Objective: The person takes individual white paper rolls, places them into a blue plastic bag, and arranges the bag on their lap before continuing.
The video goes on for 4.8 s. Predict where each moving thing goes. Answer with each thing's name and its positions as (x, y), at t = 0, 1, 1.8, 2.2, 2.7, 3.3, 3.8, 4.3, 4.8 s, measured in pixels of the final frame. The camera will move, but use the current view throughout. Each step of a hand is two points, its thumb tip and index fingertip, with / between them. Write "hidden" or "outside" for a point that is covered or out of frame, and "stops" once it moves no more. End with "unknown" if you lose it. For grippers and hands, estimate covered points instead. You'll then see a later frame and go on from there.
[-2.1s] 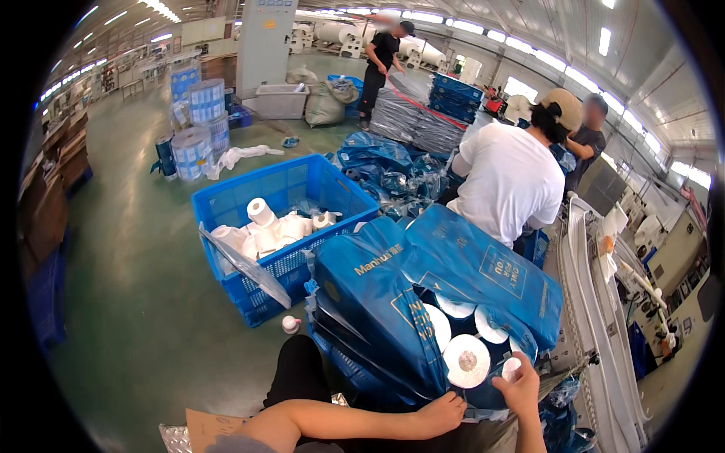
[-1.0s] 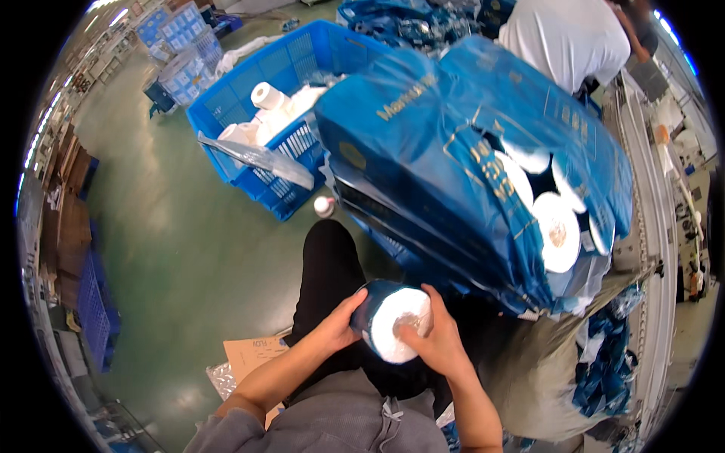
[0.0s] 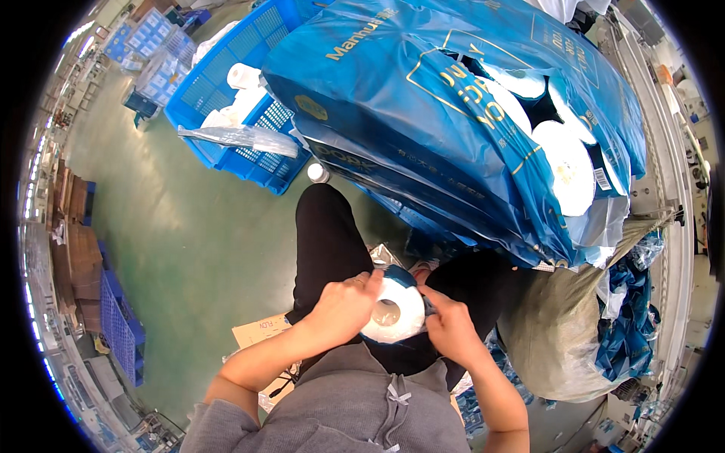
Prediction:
white paper roll: (392, 309) (411, 281) (495, 301) (589, 321) (594, 329) (582, 342) (585, 333) (577, 333) (579, 332)
blue plastic roll wrapper: (398, 277) (456, 332) (448, 342) (510, 366) hidden hidden hidden hidden hidden
left hand: (367, 299)/(376, 274) (389, 279)/(394, 259) (438, 283)/(445, 290) (475, 381)/(499, 345) (563, 317)/(564, 276) (549, 335)/(568, 291) (555, 320)/(556, 271) (544, 331)/(556, 267) (518, 348)/(558, 302)
right hand: (434, 317)/(422, 289) (527, 353)/(523, 346) (525, 318)/(528, 292) (604, 349)/(603, 327) (538, 371)/(597, 347) (578, 362)/(584, 335) (537, 373)/(581, 340) (552, 363)/(583, 341) (568, 360)/(575, 333)

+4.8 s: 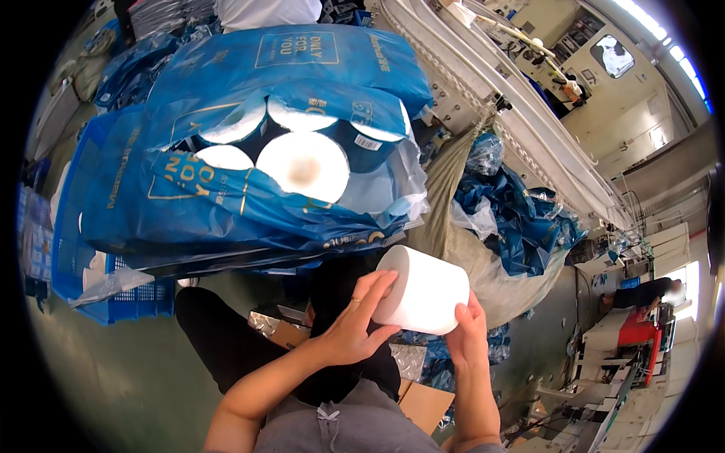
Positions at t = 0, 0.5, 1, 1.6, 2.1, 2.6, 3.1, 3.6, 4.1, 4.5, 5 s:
white paper roll: (423, 290) (448, 264) (508, 220) (525, 107) (557, 135) hidden hidden hidden hidden hidden hidden
left hand: (395, 329)/(394, 274) (397, 315)/(425, 307) (401, 301)/(418, 281) (271, 340)/(271, 335) (271, 350)/(270, 341) outside/(299, 449) (329, 442)/(336, 438) (317, 452)/(324, 450) (235, 394)/(235, 393) (320, 399)/(312, 385) (308, 394)/(302, 375)
right hand: (456, 307)/(455, 276) (463, 305)/(471, 259) (512, 266)/(522, 222) (533, 113)/(538, 114) (511, 189)/(501, 191) unknown

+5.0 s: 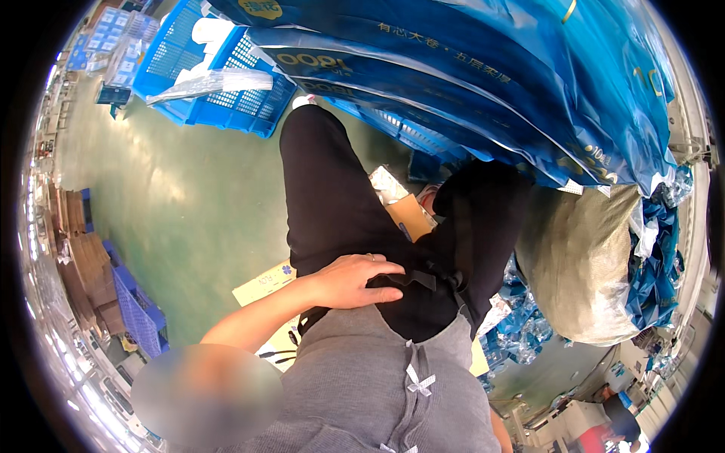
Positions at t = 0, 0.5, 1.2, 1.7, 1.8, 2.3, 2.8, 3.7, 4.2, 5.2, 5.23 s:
white paper roll: hidden hidden hidden hidden hidden hidden hidden (609, 49) (664, 94) (426, 257) (427, 257)
blue plastic roll wrapper: hidden hidden hidden hidden hidden hidden hidden hidden (662, 59) (408, 252) (405, 249)
large blue plastic bag with gold lettering: (498, 57) (498, 57) (498, 57) (498, 57) (498, 57) (498, 57) (498, 57) outside (442, 12) (459, 18) (459, 18)
left hand: (397, 298)/(400, 271) (379, 271)/(382, 255) (321, 324)/(326, 322) (329, 345)/(335, 350) (330, 340)/(336, 351) (306, 275)/(310, 265) (365, 254)/(370, 248) (613, 63)/outside (558, 133)/(578, 101) (403, 213)/(419, 214) (402, 212)/(414, 208)

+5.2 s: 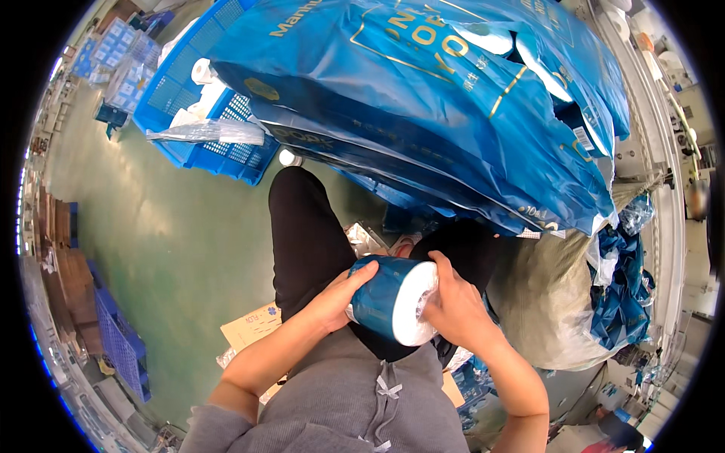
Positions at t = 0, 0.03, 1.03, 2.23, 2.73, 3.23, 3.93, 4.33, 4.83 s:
white paper roll: (395, 299) (395, 299) (374, 288) (492, 306) (517, 318) (646, 322) (113, 299) (110, 251) (119, 242)
blue plastic roll wrapper: (379, 294) (377, 292) (382, 257) (515, 284) (529, 294) (494, 367) hidden hidden hidden
left hand: (374, 263)/(389, 263) (373, 262)/(384, 258) (358, 286)/(364, 259) (480, 289)/(500, 238) (482, 324)/(525, 270) (497, 272)/(537, 175) (218, 234)/(206, 182) (240, 242)/(209, 167) (227, 192)/(227, 131)
right hand: (429, 303)/(438, 253) (430, 303)/(439, 254) (386, 296)/(405, 259) (497, 344)/(520, 316) (541, 330)/(554, 309) (529, 341)/(538, 334) (314, 186)/(307, 152) (311, 168)/(317, 131) (360, 261)/(373, 161)

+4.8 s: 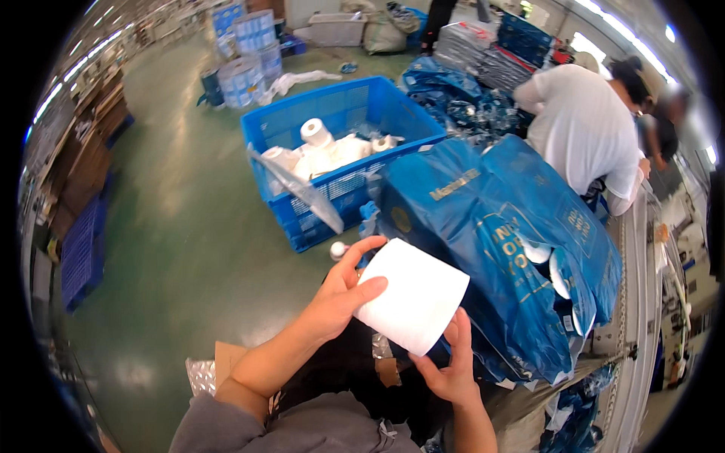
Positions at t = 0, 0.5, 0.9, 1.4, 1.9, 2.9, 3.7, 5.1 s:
white paper roll: (410, 296) (506, 312) (542, 322) (556, 331) (566, 345) (639, 356) hidden hidden
white paper roll: (522, 257) (522, 257) (522, 257) (522, 257) (522, 257) (522, 257) (522, 257) (456, 380)
large blue plastic bag with gold lettering: (487, 249) (487, 249) (487, 249) (487, 249) (487, 249) (483, 259) (485, 269) (462, 259)
left hand: (383, 283)/(377, 239) (469, 324)/(466, 252) (507, 331)/(506, 261) (520, 332)/(526, 270) (529, 353)/(541, 294) (510, 289)/(516, 262) (508, 289)/(518, 288) (430, 346)/(439, 338)
right hand: (416, 352)/(457, 303) (475, 360)/(531, 315) (494, 365)/(551, 329) (504, 370)/(565, 350) (528, 381)/(570, 359) (637, 363)/(639, 361) (551, 336)/(554, 325) (467, 388)/(488, 369)

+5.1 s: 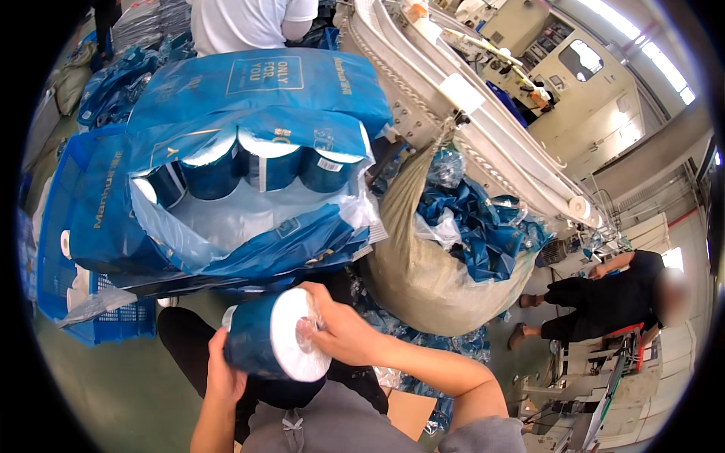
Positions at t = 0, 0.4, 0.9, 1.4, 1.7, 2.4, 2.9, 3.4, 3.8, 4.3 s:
white paper roll: (278, 335) (299, 379) (291, 380) (313, 376) (333, 357) (391, 308) (423, 283) (410, 287) (382, 307) (349, 306)
blue plastic roll wrapper: (254, 335) (285, 354) (321, 372) (309, 340) (287, 357) (350, 351) (359, 354) (395, 335) hidden hidden
left hand: (224, 334)/(236, 310) (300, 381)/(278, 343) (246, 373)/(255, 349) (271, 359)/(289, 336) (267, 348)/(284, 335) (291, 370)/(299, 354) (298, 371)/(303, 363) (361, 331)/(356, 295) (351, 302)/(355, 286) (326, 318)/(328, 298)
right hand: (301, 328)/(302, 290) (313, 366)/(314, 350) (328, 369)/(312, 349) (311, 369)/(313, 339) (338, 347)/(343, 327) (411, 310)/(401, 303) (433, 299)/(415, 297) (425, 297)/(430, 278) (396, 313)/(413, 284) (389, 303)/(393, 285)

